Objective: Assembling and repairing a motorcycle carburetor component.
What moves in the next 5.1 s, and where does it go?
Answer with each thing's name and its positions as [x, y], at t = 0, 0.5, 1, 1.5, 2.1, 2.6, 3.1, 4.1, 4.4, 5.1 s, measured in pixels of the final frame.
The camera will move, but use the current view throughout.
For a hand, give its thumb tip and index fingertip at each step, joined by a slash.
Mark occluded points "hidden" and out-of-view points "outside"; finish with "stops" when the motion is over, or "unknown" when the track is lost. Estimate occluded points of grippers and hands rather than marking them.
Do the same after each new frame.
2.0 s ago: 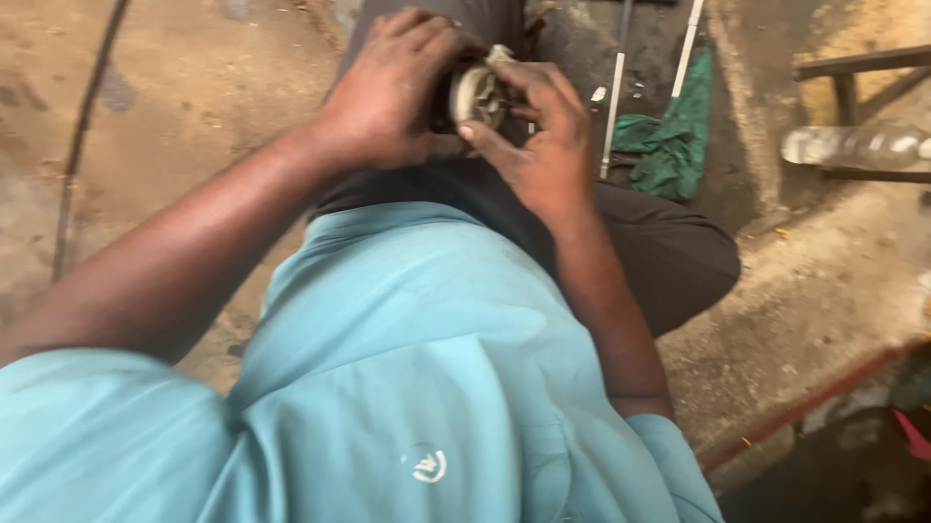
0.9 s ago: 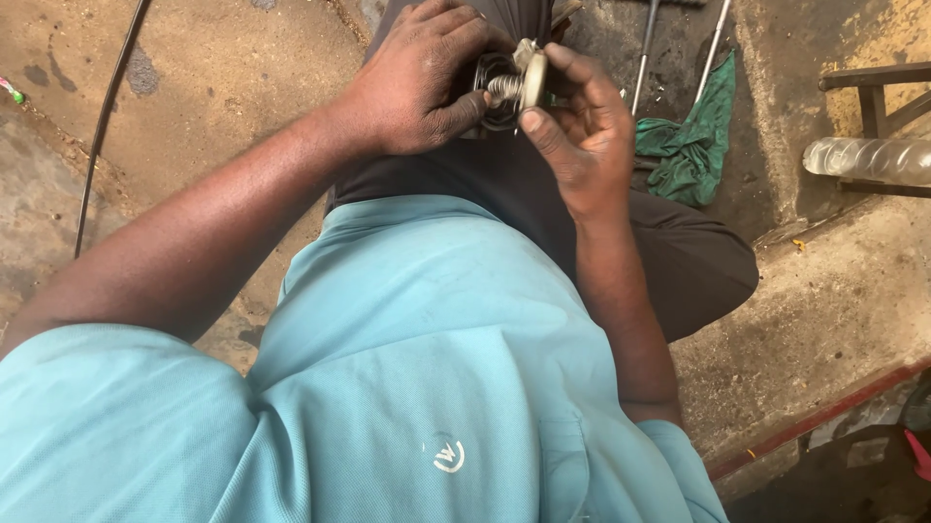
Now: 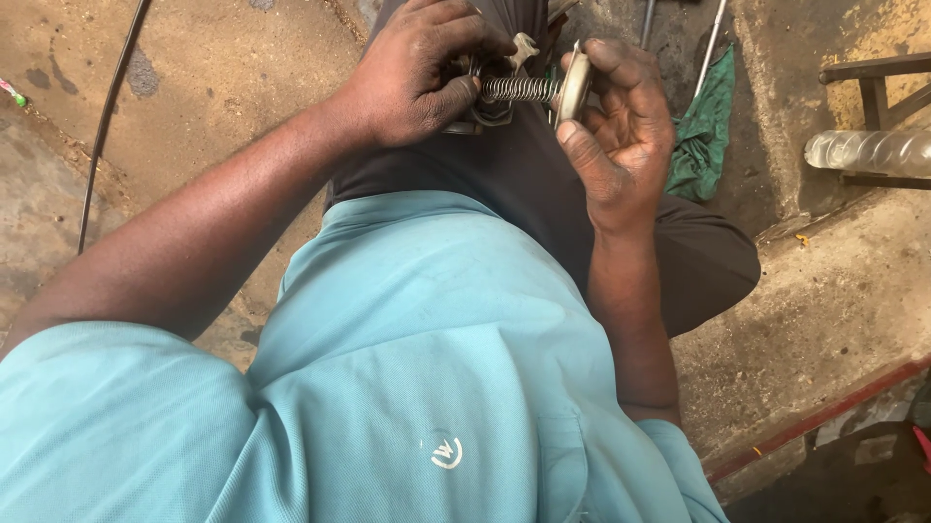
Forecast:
metal carburetor body: [482, 90] [479, 84] [475, 85] [470, 74] [461, 84] [460, 88] [462, 87] [468, 86] [466, 85] [467, 94]
round metal carburetor cap: [575, 89] [588, 94] [615, 95] [589, 149] [522, 131] [526, 125] [525, 139] [531, 154] [538, 154] [548, 144]
long coil spring: [519, 90] [527, 89] [530, 84] [532, 49] [523, 55] [525, 61] [527, 67] [531, 76] [528, 79] [511, 114]
left hand: [463, 85]/[496, 51] [455, 74]/[488, 46] [461, 67]/[484, 47] [457, 37]/[473, 22] [454, 45]/[473, 33] [455, 48]/[475, 36] [454, 50]/[475, 36] [444, 77]/[476, 33] [446, 81]/[478, 37] [457, 66]/[477, 51]
right hand: [560, 125]/[594, 64] [582, 133]/[613, 65] [631, 126]/[641, 60] [579, 132]/[577, 130] [482, 110]/[488, 100] [487, 112]/[491, 98] [486, 129]/[490, 111] [493, 149]/[495, 120] [500, 151]/[501, 123] [507, 131]/[517, 92]

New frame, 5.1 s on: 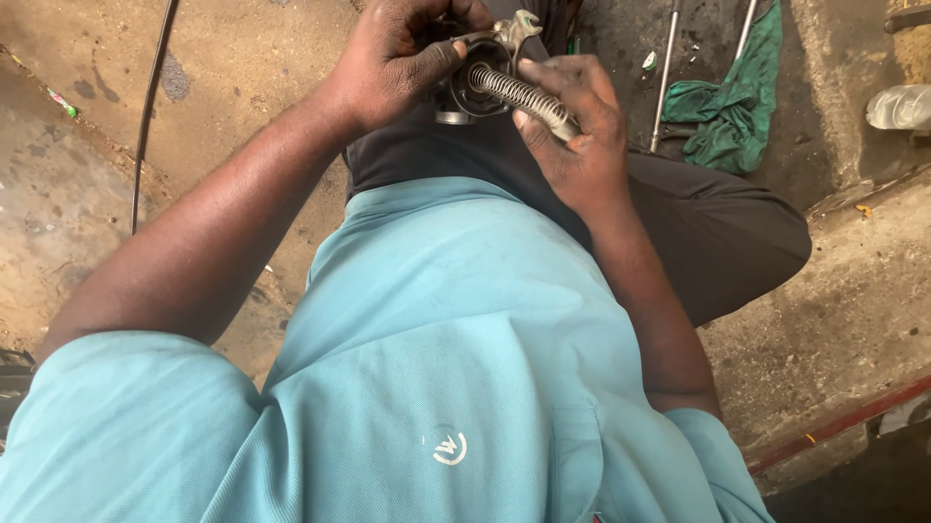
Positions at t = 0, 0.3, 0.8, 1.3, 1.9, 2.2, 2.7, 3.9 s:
round metal carburetor cap: [559, 125] [546, 124] [551, 124] [550, 130] [554, 127] [613, 92] [614, 72] [551, 70]
long coil spring: [519, 94] [530, 69] [534, 76] [534, 79] [535, 91] [534, 51] [525, 57] [508, 78]
left hand: [459, 45]/[479, 27] [463, 30]/[477, 24] [464, 62]/[483, 23] [466, 48]/[476, 23] [466, 47]/[476, 25] [465, 32]/[474, 16] [490, 95]/[488, 52] [496, 109]/[489, 61]
right hand: [514, 113]/[524, 70] [507, 116]/[509, 87] [512, 117]/[517, 88] [510, 126]/[515, 95] [514, 123]/[522, 95] [657, 69]/[614, 36] [643, 94]/[629, 24] [517, 125]/[566, 23]

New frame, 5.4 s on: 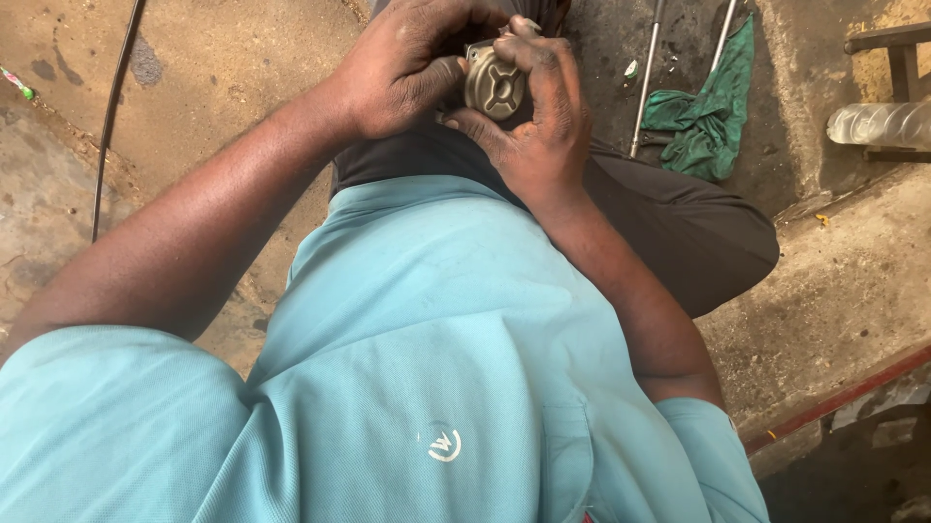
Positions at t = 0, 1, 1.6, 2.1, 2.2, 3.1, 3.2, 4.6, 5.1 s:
metal carburetor body: [468, 76] [451, 72] [445, 71] [437, 73] [438, 72] [460, 40] [463, 41] [433, 53] [440, 54]
round metal carburetor cap: [496, 84] [475, 62] [470, 73] [464, 83] [464, 83] [469, 63] [471, 62] [459, 59] [464, 62]
left hand: [462, 66]/[499, 21] [467, 83]/[473, 21] [459, 91]/[483, 17] [451, 100]/[473, 6] [450, 104]/[480, 9] [434, 58]/outside [438, 57]/outside [453, 71]/outside [460, 75]/outside
right hand: [442, 123]/[498, 49] [460, 119]/[527, 19] [446, 127]/[498, 33] [443, 138]/[491, 44] [442, 142]/[489, 47] [459, 120]/[511, 23] [461, 123]/[510, 25] [442, 117]/[532, 10] [443, 110]/[517, 8]

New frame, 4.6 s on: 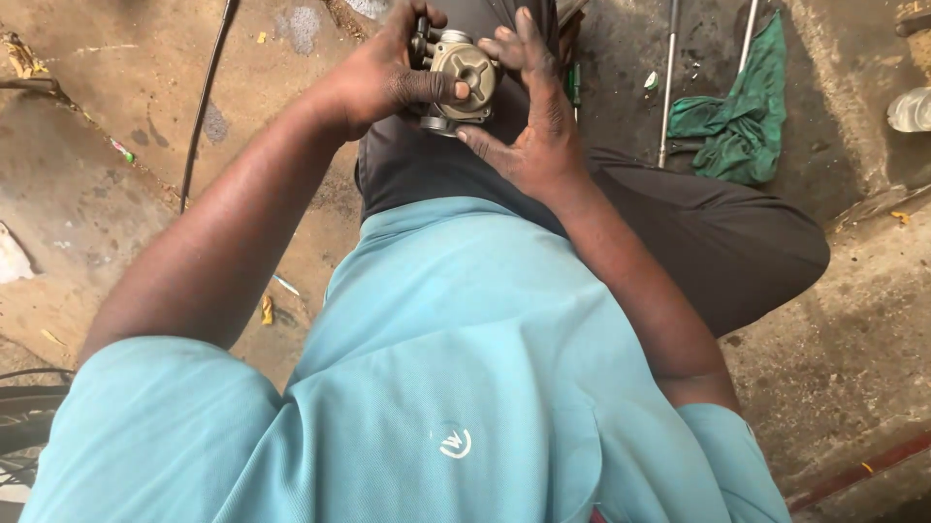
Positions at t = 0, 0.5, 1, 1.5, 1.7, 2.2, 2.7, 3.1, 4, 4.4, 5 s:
metal carburetor body: [442, 78] [448, 79] [447, 86] [452, 82] [458, 87] [454, 91] [455, 93] [454, 96] [441, 100] [439, 101] [444, 75]
round metal carburetor cap: [465, 81] [470, 84] [473, 89] [470, 89] [480, 98] [483, 100] [478, 103] [479, 105] [465, 84] [461, 81] [455, 89]
left hand: [461, 93]/[444, 19] [467, 97]/[451, 18] [448, 34]/[456, 12] [467, 86]/[446, 25] [477, 101]/[450, 31] [461, 58]/[465, 40] [471, 96]/[465, 39] [471, 114]/[459, 36] [453, 83]/[458, 68] [443, 81]/[449, 71] [444, 89]/[440, 9]
right hand: [454, 138]/[527, 28] [455, 131]/[513, 27] [459, 137]/[475, 51] [481, 129]/[490, 38] [451, 143]/[504, 49] [457, 141]/[498, 44] [463, 146]/[493, 43] [476, 147]/[514, 39] [476, 135]/[498, 41] [483, 122]/[493, 37] [540, 107]/[564, 45]

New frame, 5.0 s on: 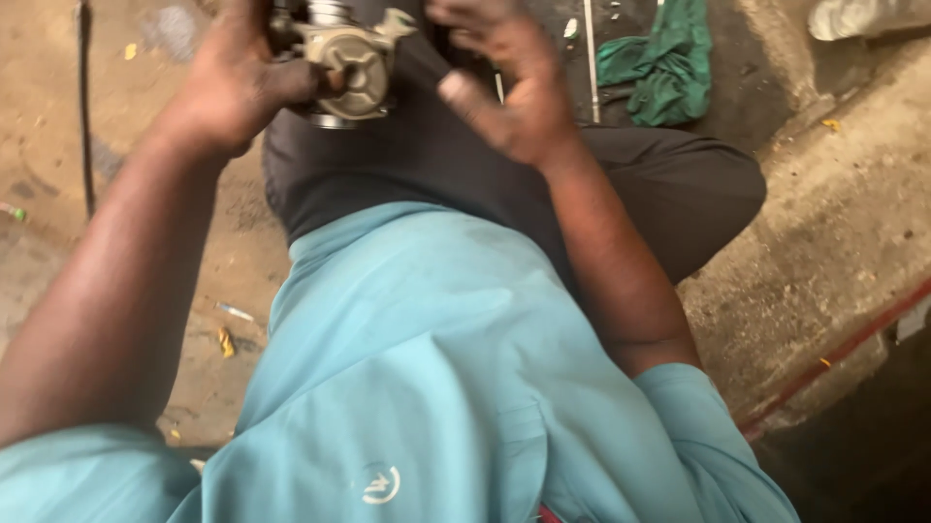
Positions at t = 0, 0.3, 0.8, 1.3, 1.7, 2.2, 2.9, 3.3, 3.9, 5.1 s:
metal carburetor body: [335, 61] [360, 70] [341, 75] [353, 46] [395, 75] [389, 62] [391, 58] [389, 59] [404, 4] [412, 6]
round metal carburetor cap: [351, 76] [372, 106] [355, 120] [367, 79] [405, 101] [397, 91] [400, 83] [394, 92] [410, 37] [416, 40]
small metal screws: hidden [630, 13] [636, 23] [665, 18] [573, 50] [522, 46] [422, 55] [397, 60] hidden hidden
left hand: [335, 78]/outside [366, 111]/outside [334, 137]/[305, 4] [360, 93]/outside [393, 114]/outside [383, 99]/outside [391, 96]/outside [392, 106]/outside [417, 57]/outside [426, 66]/outside
right hand: [447, 83]/[457, 11] [612, 20]/[626, 2] [626, 30]/[640, 17] outside [590, 51]/[577, 41] [530, 48]/[524, 35] [432, 60]/[432, 45] [411, 66]/[414, 57] [427, 31]/[444, 23] [428, 37]/[447, 31]

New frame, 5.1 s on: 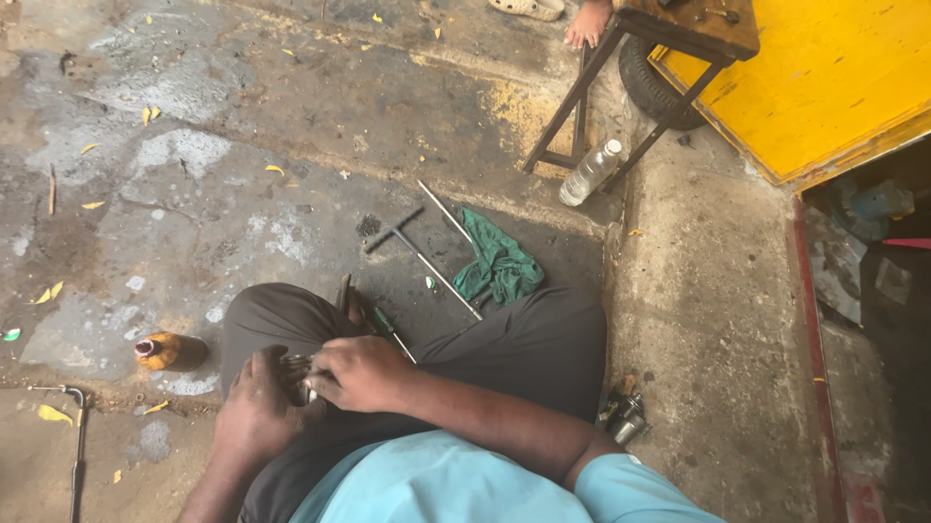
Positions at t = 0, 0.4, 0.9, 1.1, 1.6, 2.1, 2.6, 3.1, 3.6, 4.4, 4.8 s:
metal carburetor body: [297, 376] [294, 376] [292, 378] [290, 377] [294, 381] [292, 380] [290, 380] [294, 381] [300, 383] [302, 383] [286, 396]
left hand: [321, 400]/[275, 348] [322, 398]/[275, 346] [318, 401]/[272, 348] [319, 399]/[271, 348] [321, 401]/[275, 352] [321, 405]/[273, 353] [313, 403]/[268, 353] [318, 405]/[271, 356] [320, 407]/[273, 360] [321, 410]/[274, 360] [277, 388]/[258, 375]
right hand: [310, 385]/[322, 374] [310, 387]/[317, 375] [311, 389]/[316, 377] [307, 387]/[319, 378] [309, 392]/[318, 378] [309, 389]/[317, 379] [305, 390]/[315, 376] [305, 387]/[315, 374] [310, 393]/[317, 379] [315, 385]/[325, 375] [379, 316]/[368, 306]

